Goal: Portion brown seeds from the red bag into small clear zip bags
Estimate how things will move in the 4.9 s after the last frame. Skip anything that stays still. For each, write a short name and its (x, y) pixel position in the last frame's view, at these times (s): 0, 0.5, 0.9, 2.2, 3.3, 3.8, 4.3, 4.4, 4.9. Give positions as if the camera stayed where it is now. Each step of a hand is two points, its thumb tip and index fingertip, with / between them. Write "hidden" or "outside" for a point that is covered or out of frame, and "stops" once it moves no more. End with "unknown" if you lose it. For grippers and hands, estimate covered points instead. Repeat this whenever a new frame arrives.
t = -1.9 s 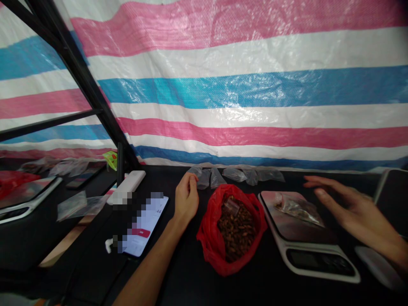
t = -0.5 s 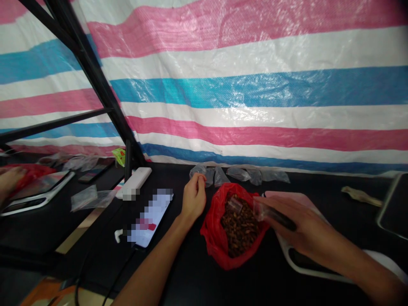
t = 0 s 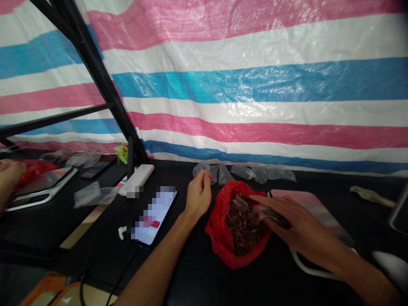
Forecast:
small clear zip bag of brown seeds: (273, 216) (310, 213) (310, 213) (272, 215) (270, 214) (303, 210) (315, 216) (315, 216) (310, 212)
right hand: (260, 217)/(249, 197) (329, 210)/(311, 176) (343, 205)/(322, 178) (266, 215)/(251, 196) (262, 212)/(254, 191) (309, 212)/(293, 182) (332, 200)/(318, 169) (327, 198)/(313, 171) (318, 213)/(294, 184)

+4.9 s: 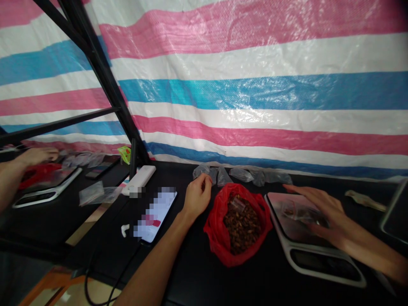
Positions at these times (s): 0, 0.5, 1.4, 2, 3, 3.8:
small clear zip bag of brown seeds: (305, 216) (299, 213) (289, 208) (305, 215) hidden (236, 191)
left hand: (209, 179)/(212, 186) (208, 179)/(212, 185) (207, 178)/(211, 184) (208, 178)/(212, 186) (209, 178)/(212, 186) (239, 208)/(239, 188)

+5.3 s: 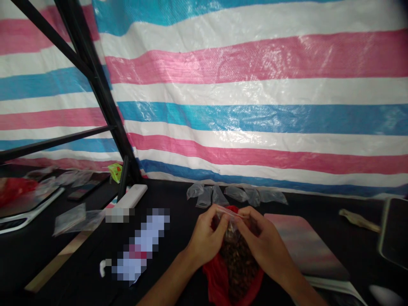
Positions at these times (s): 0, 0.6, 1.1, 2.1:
small clear zip bag of brown seeds: (230, 224) (230, 223) (239, 227) (183, 196)
left hand: (227, 214)/(229, 220) (228, 212)/(231, 218) (234, 219)/(234, 225) (186, 194)/(181, 182)
right hand: (234, 217)/(235, 223) (234, 219)/(233, 220) (236, 219)/(234, 224) (241, 215)/(235, 207)

